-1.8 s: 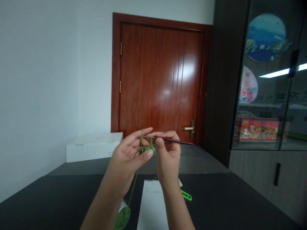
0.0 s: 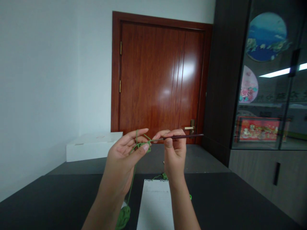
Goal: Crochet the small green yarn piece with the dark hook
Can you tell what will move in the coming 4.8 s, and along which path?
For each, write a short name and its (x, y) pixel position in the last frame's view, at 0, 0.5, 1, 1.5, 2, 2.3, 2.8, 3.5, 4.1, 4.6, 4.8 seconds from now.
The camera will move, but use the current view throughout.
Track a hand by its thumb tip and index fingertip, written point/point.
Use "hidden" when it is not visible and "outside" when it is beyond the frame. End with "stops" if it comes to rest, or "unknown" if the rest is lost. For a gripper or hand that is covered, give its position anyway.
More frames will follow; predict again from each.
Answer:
dark crochet hook: (177, 137) (175, 138) (174, 138) (170, 144) (169, 140) (172, 138) (169, 137) (173, 140) (177, 142) (176, 140) (171, 139)
left hand: (151, 145)/(146, 130) (151, 145)/(146, 131) (152, 147)/(146, 131) (152, 144)/(146, 128) (151, 143)/(141, 121) (148, 146)/(146, 127) (149, 146)/(147, 129) (152, 146)/(146, 126) (153, 145)/(143, 123) (149, 147)/(147, 128) (149, 147)/(147, 129)
right hand: (169, 137)/(168, 138) (167, 137)/(166, 139) (169, 137)/(168, 139) (156, 141)/(158, 144) (162, 137)/(162, 140) (169, 135)/(167, 140) (166, 135)/(165, 142) (164, 138)/(163, 142) (169, 138)/(169, 141) (173, 137)/(170, 143) (170, 134)/(166, 144)

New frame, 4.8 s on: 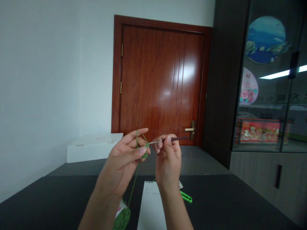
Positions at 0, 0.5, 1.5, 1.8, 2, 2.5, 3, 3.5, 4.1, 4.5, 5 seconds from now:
dark crochet hook: (170, 140) (162, 140) (165, 140) (168, 140) (170, 139) (170, 139) (168, 140) (166, 140) (164, 141) (160, 140) (160, 140)
left hand: (148, 148)/(147, 131) (151, 147)/(149, 133) (149, 147)/(144, 129) (150, 147)/(147, 130) (149, 147)/(148, 132) (149, 148)/(152, 137) stops
right hand: (169, 136)/(165, 145) (160, 136)/(161, 143) (160, 136)/(163, 144) (161, 136)/(165, 143) (162, 135)/(167, 142) (164, 134)/(166, 142) (162, 136)/(167, 142) (161, 136)/(166, 143) (158, 137)/(163, 144) (155, 138)/(159, 144) (155, 138)/(158, 143)

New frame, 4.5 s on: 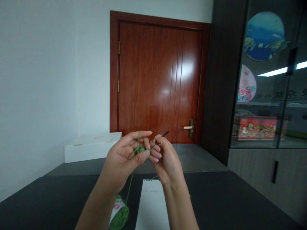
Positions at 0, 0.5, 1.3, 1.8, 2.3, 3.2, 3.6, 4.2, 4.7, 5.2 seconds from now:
dark crochet hook: (159, 139) (159, 139) (155, 140) (158, 138) (164, 137) (161, 137) (167, 141) (167, 138) (168, 135) (170, 135)
small green crocheted piece: (141, 151) (141, 151) (141, 149) (141, 147) (150, 146) (148, 147) (152, 152) (153, 151) (145, 146) (144, 146)
left hand: (150, 152)/(150, 134) (151, 151)/(151, 134) (152, 148)/(150, 135) (151, 150)/(137, 121) (148, 143)/(140, 125) (150, 146)/(142, 128) (153, 149)/(151, 133) (155, 149)/(147, 130) (149, 147)/(140, 128) (147, 146)/(139, 128)
right hand: (154, 137)/(159, 143) (154, 136)/(157, 142) (157, 134)/(157, 140) (149, 138)/(151, 140) (155, 134)/(156, 136) (154, 135)/(156, 137) (156, 139)/(158, 141) (160, 136)/(161, 138) stops

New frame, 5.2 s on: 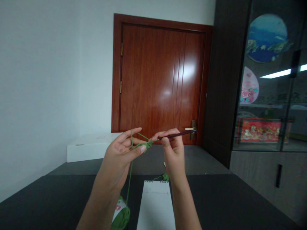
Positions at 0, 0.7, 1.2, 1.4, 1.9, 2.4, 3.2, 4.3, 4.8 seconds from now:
dark crochet hook: (172, 135) (162, 155) (167, 152) (159, 166) (175, 143) (165, 137) (175, 140) (175, 140) (168, 170)
small green crocheted piece: (145, 146) (142, 145) (148, 145) (149, 144) (146, 144) (148, 150) (149, 152) (147, 154) (150, 156)
left hand: (149, 146)/(141, 129) (150, 147)/(141, 129) (151, 145)/(139, 125) (153, 145)/(132, 118) (150, 144)/(133, 116) (149, 149)/(137, 119) (149, 152)/(149, 128) (145, 153)/(151, 128) (153, 151)/(150, 126)
right hand: (163, 136)/(163, 138) (150, 148)/(146, 151) (154, 147)/(155, 149) (151, 149)/(151, 150) (163, 142)/(159, 143) (162, 134)/(163, 142) (167, 139)/(165, 142) (173, 137)/(172, 142) (157, 146)/(156, 149)

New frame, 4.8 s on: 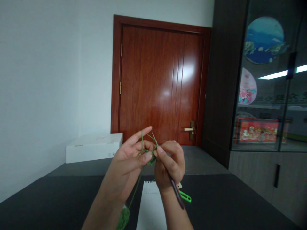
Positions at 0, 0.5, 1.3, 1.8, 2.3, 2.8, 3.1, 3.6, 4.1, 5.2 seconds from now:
dark crochet hook: (167, 171) (167, 140) (168, 141) (170, 139) (177, 137) (167, 164) (165, 163) (174, 137) (162, 169) (178, 143)
small green crocheted piece: (150, 157) (145, 154) (148, 153) (150, 153) (149, 149) (143, 146) (150, 148) (149, 150) (149, 149) (150, 152)
left hand: (153, 153)/(150, 128) (146, 152)/(151, 133) (152, 151)/(146, 127) (151, 150)/(148, 127) (150, 149)/(147, 128) (148, 146)/(142, 128) (152, 146)/(146, 129) (150, 149)/(145, 127) (153, 148)/(149, 128) (150, 152)/(156, 132)
right hand: (157, 148)/(155, 151) (166, 136)/(165, 145) (159, 140)/(158, 141) (163, 138)/(161, 140) (169, 137)/(168, 140) (153, 150)/(150, 155) (154, 150)/(155, 154) (169, 135)/(165, 142) (155, 147)/(153, 150) (172, 141)/(169, 144)

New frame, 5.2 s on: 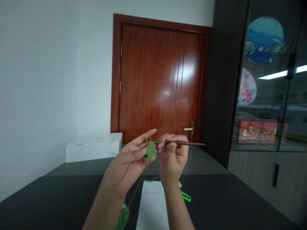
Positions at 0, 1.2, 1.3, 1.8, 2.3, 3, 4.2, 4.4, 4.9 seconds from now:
dark crochet hook: (178, 143) (172, 139) (169, 140) (177, 147) (176, 147) (171, 139) (175, 141) (170, 139) (174, 137)
small green crocheted piece: (150, 151) (147, 154) (149, 152) (152, 154) (152, 154) (147, 157) (146, 159) (150, 156) (148, 149)
left hand: (150, 151)/(156, 131) (146, 152)/(152, 135) (149, 149)/(152, 131) (152, 154)/(159, 134) (153, 153)/(152, 133) (144, 154)/(143, 146) (142, 157)/(155, 133) (149, 154)/(153, 131) (152, 149)/(149, 133)
right hand: (172, 141)/(170, 143) (171, 135)/(170, 146) (166, 136)/(167, 145) (167, 143)/(167, 146) (161, 141)/(165, 145) (174, 134)/(172, 144) (180, 134)/(174, 147) (167, 134)/(166, 145) (164, 137)/(165, 139)

